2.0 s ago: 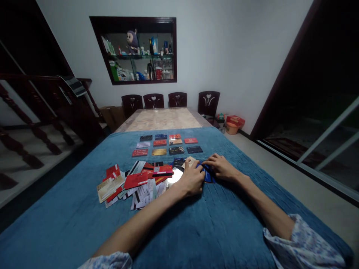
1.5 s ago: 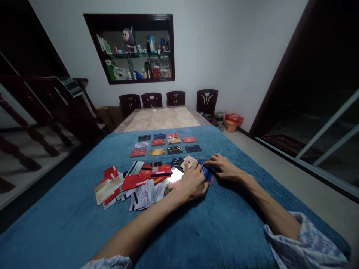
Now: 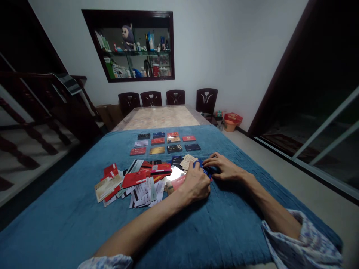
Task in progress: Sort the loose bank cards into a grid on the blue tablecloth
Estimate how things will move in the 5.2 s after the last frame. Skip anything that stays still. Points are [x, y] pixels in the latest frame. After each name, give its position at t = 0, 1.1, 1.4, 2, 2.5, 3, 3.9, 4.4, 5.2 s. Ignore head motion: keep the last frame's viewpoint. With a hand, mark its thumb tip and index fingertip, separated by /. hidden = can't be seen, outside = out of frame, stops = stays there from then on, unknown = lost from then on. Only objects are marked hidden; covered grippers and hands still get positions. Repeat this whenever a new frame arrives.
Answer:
blue bank card: [204, 169] [201, 163] [201, 162] [199, 161] [199, 160] [199, 159] [195, 161] [191, 161] [176, 157]
left hand: [209, 183]/[204, 179] [191, 166]/[196, 161] [188, 165]/[197, 159] [187, 166]/[195, 157] [187, 166]/[194, 155] [187, 167]/[194, 153] [186, 168]/[190, 159] [183, 168]/[186, 160] [168, 163]/[170, 157]
right hand: [213, 176]/[202, 170] [210, 165]/[204, 161] [209, 164]/[202, 158] [208, 164]/[201, 156] [206, 165]/[201, 155] [205, 163]/[201, 152] [202, 166]/[197, 155] [197, 166]/[193, 157] [183, 163]/[178, 154]

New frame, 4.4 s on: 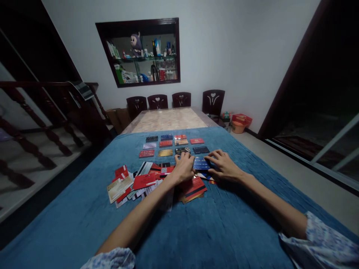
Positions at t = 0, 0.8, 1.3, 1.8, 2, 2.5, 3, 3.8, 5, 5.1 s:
blue bank card: [200, 164] [184, 159] [177, 153] [172, 149] [170, 147] [168, 143] [167, 138] stops
left hand: [192, 170]/[195, 163] [177, 165]/[179, 159] [169, 160]/[173, 154] [168, 154]/[169, 150] [166, 152]/[167, 148] [163, 148]/[165, 144] [162, 143]/[165, 139] stops
right hand: [207, 169]/[203, 159] [192, 165]/[187, 156] [185, 159]/[180, 151] [180, 154]/[176, 147] [178, 152]/[175, 145] [175, 146]/[173, 142] [172, 142]/[171, 139] stops

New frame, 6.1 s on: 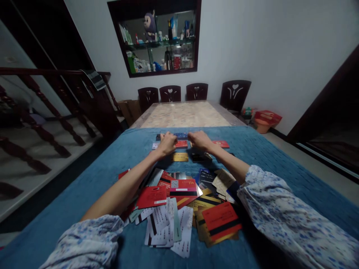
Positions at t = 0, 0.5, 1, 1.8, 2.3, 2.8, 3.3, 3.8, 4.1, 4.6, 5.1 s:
red card with round emblem: [153, 197] [153, 197] [153, 197] [152, 196] [151, 196] [152, 196] [154, 192] [155, 185] [156, 182] [158, 178] [159, 176]
left hand: [173, 144]/[176, 146] [167, 156]/[171, 158] [162, 167]/[165, 170] [149, 197]/[148, 193] [146, 209]/[151, 191] [146, 205]/[152, 191] [145, 190]/[147, 193] [142, 185]/[151, 185] [144, 185]/[155, 177] [147, 182]/[154, 171] [150, 182]/[156, 169]
right hand: [191, 139]/[189, 139] [189, 152]/[187, 153] [187, 163]/[184, 164] [160, 201]/[160, 187] [159, 210]/[160, 192] [160, 209]/[161, 194] [161, 190]/[163, 190] [168, 181]/[162, 177] [170, 182]/[160, 175] [171, 179]/[161, 170] [173, 181]/[164, 165]

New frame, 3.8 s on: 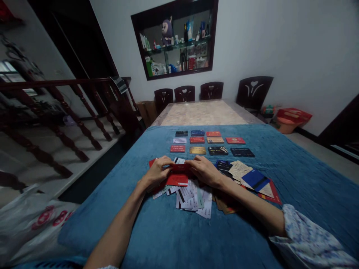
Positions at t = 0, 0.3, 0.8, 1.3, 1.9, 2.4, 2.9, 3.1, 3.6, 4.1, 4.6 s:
red card with round emblem: [179, 169] [180, 167] [181, 164] [183, 163] [185, 162] [187, 163] [200, 158] [207, 156] [221, 151] [231, 144] [236, 138]
left hand: [169, 168]/[176, 169] [170, 169]/[179, 163] [172, 167]/[178, 159] [174, 167]/[180, 157] [176, 169]/[181, 158] [178, 169]/[183, 158] [189, 165]/[194, 157] [196, 163]/[201, 155] [209, 157]/[213, 150] [220, 150]/[222, 145] [226, 143]/[226, 141]
right hand: [190, 167]/[184, 164] [191, 168]/[183, 162] [192, 166]/[183, 158] [193, 167]/[186, 154] [193, 169]/[189, 155] [194, 170]/[192, 157] [207, 165]/[203, 154] [214, 163]/[209, 152] [228, 157]/[221, 149] [239, 151]/[232, 143] [244, 143]/[237, 138]

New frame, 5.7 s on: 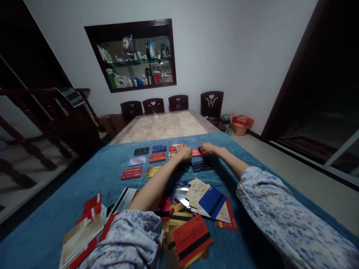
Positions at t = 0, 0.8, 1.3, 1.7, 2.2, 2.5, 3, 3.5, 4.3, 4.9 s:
left hand: [188, 156]/[190, 155] [183, 162]/[187, 156] [176, 170]/[182, 166] [166, 182]/[173, 178] [150, 198]/[157, 195] [146, 202]/[152, 200] [149, 215]/[155, 210] [150, 217]/[157, 209] [145, 205]/[154, 202] [143, 204]/[154, 196]
right hand: [203, 156]/[199, 153] [205, 153]/[201, 147] [200, 157]/[197, 158] [193, 172]/[190, 174] [179, 192]/[178, 193] [169, 206]/[167, 202] [164, 224]/[164, 210] [165, 220]/[166, 211] [167, 202]/[167, 203] [169, 197]/[164, 195]

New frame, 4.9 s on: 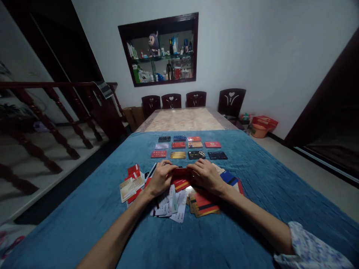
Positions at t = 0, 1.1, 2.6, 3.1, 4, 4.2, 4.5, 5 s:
red card with pink strip and gold lettering: [182, 172] [181, 170] [182, 168] [185, 165] [196, 148] [196, 143] [196, 139] [196, 136]
left hand: [171, 173]/[179, 169] [170, 174]/[178, 166] [173, 174]/[177, 163] [176, 171]/[181, 162] [188, 153]/[191, 149] [189, 148]/[191, 145] [190, 144]/[192, 140] [191, 139]/[192, 137]
right hand: [191, 170]/[187, 169] [192, 171]/[185, 166] [192, 175]/[187, 162] [194, 172]/[189, 160] [204, 153]/[200, 149] [204, 148]/[200, 143] [204, 143]/[201, 140] [202, 139]/[201, 137]

